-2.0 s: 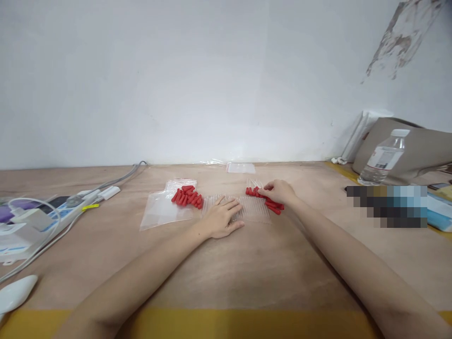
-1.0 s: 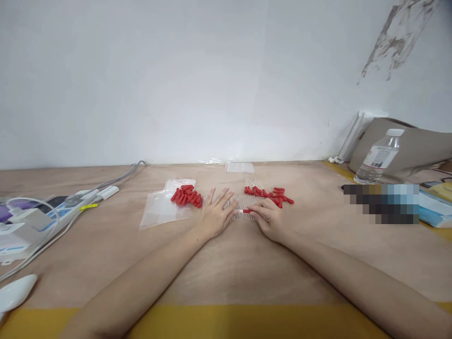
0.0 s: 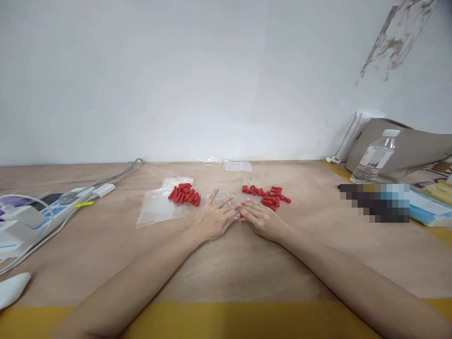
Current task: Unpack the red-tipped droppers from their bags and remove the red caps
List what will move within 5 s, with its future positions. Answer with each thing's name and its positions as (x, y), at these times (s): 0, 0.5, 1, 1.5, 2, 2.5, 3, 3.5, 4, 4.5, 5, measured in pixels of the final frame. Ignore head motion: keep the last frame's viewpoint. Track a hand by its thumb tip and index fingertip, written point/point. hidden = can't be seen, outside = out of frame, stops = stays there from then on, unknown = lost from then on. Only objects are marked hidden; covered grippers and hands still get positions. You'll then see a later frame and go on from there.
clear glass dropper tube: (236, 217) (236, 217) (236, 215) (237, 216) (238, 216) (239, 217) (215, 198) (233, 199) hidden hidden hidden
red rubber dropper cap: (243, 218) (243, 219) (243, 215) (243, 216) (245, 218) (247, 220) (283, 187) (274, 184) hidden hidden hidden
clear glass dropper tube: hidden hidden hidden hidden hidden hidden hidden hidden hidden (255, 182) (233, 210)
red rubber dropper cap: hidden hidden hidden hidden hidden hidden hidden hidden (262, 192) (260, 191) (242, 210)
left hand: (237, 216)/(238, 215) (238, 217)/(239, 218) (236, 214)/(240, 208) (237, 215)/(241, 212) (238, 217)/(239, 218) (238, 219)/(240, 219) (216, 197)/(219, 195) (230, 203)/(235, 205) (238, 220)/(239, 205) (234, 219)/(235, 204) (232, 210)/(236, 199)
right hand: (244, 218)/(239, 212) (248, 218)/(240, 213) (243, 216)/(236, 211) (245, 217)/(240, 216) (250, 219)/(242, 214) (252, 220)/(244, 214) (278, 187)/(277, 184) (277, 186)/(277, 184) (264, 183)/(266, 186) (255, 184)/(257, 189) (243, 209)/(246, 212)

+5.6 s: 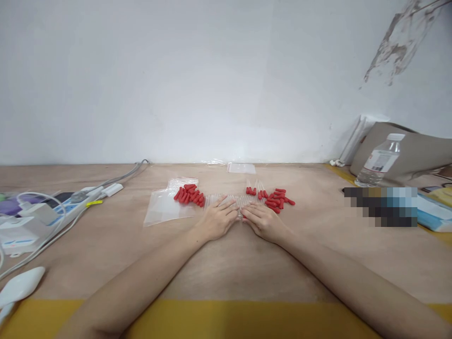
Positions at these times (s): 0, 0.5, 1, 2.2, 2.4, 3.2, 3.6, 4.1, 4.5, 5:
clear glass dropper tube: (238, 217) (239, 218) (238, 217) (238, 203) (238, 207) hidden hidden hidden hidden hidden
red rubber dropper cap: (244, 218) (246, 220) (244, 218) (283, 188) (282, 191) hidden hidden hidden hidden hidden
clear glass dropper tube: (261, 186) (261, 186) (261, 186) (261, 186) (261, 186) (262, 184) (247, 195) (241, 213) (241, 217) (242, 218)
red rubber dropper cap: (266, 194) (266, 194) (266, 194) (266, 194) (266, 194) (265, 193) (256, 196) (247, 214) (246, 218) (247, 220)
left hand: (238, 218)/(238, 216) (238, 220)/(237, 220) (238, 219)/(241, 215) (245, 212)/(241, 212) (243, 220)/(241, 207) (238, 220)/(241, 207) (236, 213)/(240, 196) (237, 216)/(242, 211) (239, 221)/(239, 219) (238, 223)/(238, 224)
right hand: (245, 219)/(239, 214) (248, 221)/(242, 216) (245, 222)/(239, 218) (283, 189)/(282, 187) (281, 188)/(281, 187) (266, 191)/(267, 193) (255, 195)/(257, 200) (248, 217)/(243, 210) (247, 221)/(241, 216) (250, 224)/(243, 218)

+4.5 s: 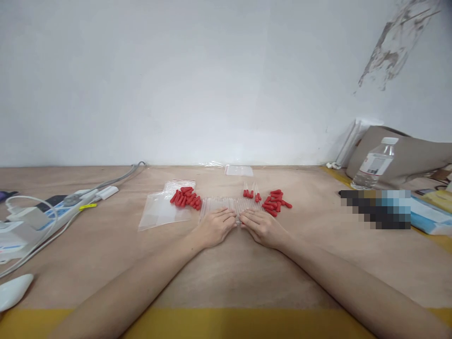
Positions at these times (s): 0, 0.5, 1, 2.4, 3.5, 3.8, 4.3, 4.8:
clear glass dropper tube: (237, 221) (238, 223) (212, 202) hidden hidden hidden hidden hidden
red rubber dropper cap: (242, 222) (243, 225) (269, 201) hidden hidden hidden hidden hidden
clear glass dropper tube: (256, 187) (256, 187) (256, 187) (255, 188) (236, 217) (236, 217) (237, 220) (237, 220)
red rubber dropper cap: (258, 197) (258, 197) (258, 197) (257, 198) (241, 218) (240, 218) (243, 222) (243, 224)
left hand: (236, 225)/(236, 223) (235, 227)/(235, 228) (214, 207)/(219, 205) (240, 223)/(241, 209) (235, 218)/(240, 216) (237, 220)/(238, 220) (236, 223)/(237, 226) (237, 226)/(238, 229)
right hand: (244, 225)/(238, 220) (246, 228)/(240, 222) (269, 206)/(262, 200) (253, 197)/(259, 200) (242, 220)/(238, 212) (243, 222)/(237, 217) (246, 225)/(239, 222) (249, 227)/(240, 222)

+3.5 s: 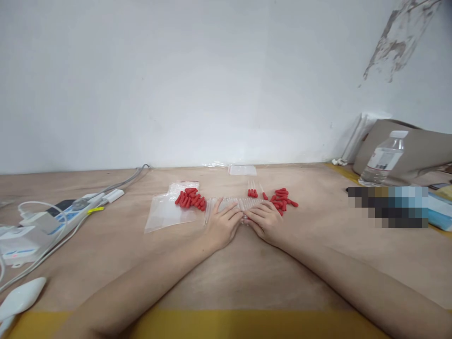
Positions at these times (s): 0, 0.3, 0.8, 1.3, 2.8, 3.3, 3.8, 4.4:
clear glass dropper tube: (242, 218) (241, 217) (243, 220) (243, 220) (247, 205) hidden hidden hidden
red rubber dropper cap: (246, 218) (245, 218) (248, 223) (249, 224) (283, 192) hidden hidden hidden
clear glass dropper tube: (261, 186) (261, 186) (261, 186) (261, 186) (261, 186) (261, 186) (261, 188) (244, 182)
red rubber dropper cap: (265, 196) (265, 196) (265, 196) (265, 196) (265, 196) (265, 196) (263, 196) (257, 188)
left hand: (241, 218)/(245, 216) (242, 220)/(244, 220) (242, 223)/(242, 226) (243, 226)/(243, 229) (256, 217)/(254, 213) (235, 219)/(236, 215) (235, 219)/(236, 217) (233, 216)/(236, 201)
right hand: (248, 220)/(244, 212) (248, 222)/(242, 217) (252, 225)/(244, 222) (255, 227)/(245, 222) (282, 193)/(283, 194) (277, 187)/(277, 188) (263, 198)/(264, 195) (254, 187)/(254, 189)

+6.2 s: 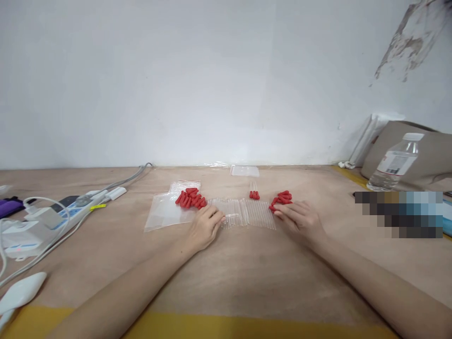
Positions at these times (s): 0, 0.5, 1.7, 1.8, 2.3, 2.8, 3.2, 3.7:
clear glass dropper tube: (223, 218) (249, 201) hidden hidden hidden hidden hidden hidden
red rubber dropper cap: (275, 211) (287, 186) hidden hidden hidden hidden hidden hidden
glass dropper with red cap: (251, 192) (251, 192) (253, 192) (254, 192) (255, 176) (242, 219) (239, 221) (242, 225)
left hand: (223, 218)/(225, 219) (245, 207)/(251, 206) (251, 224)/(250, 209) (251, 222)/(250, 209) (241, 212)/(242, 195) (241, 221)/(244, 213) (241, 221)/(241, 219) (241, 226)/(242, 223)
right hand: (279, 214)/(273, 209) (288, 188)/(289, 187) (255, 191)/(260, 193) (254, 192)/(259, 193) (259, 180)/(260, 183) (248, 220)/(245, 217) (244, 223)/(239, 215) (246, 227)/(242, 220)

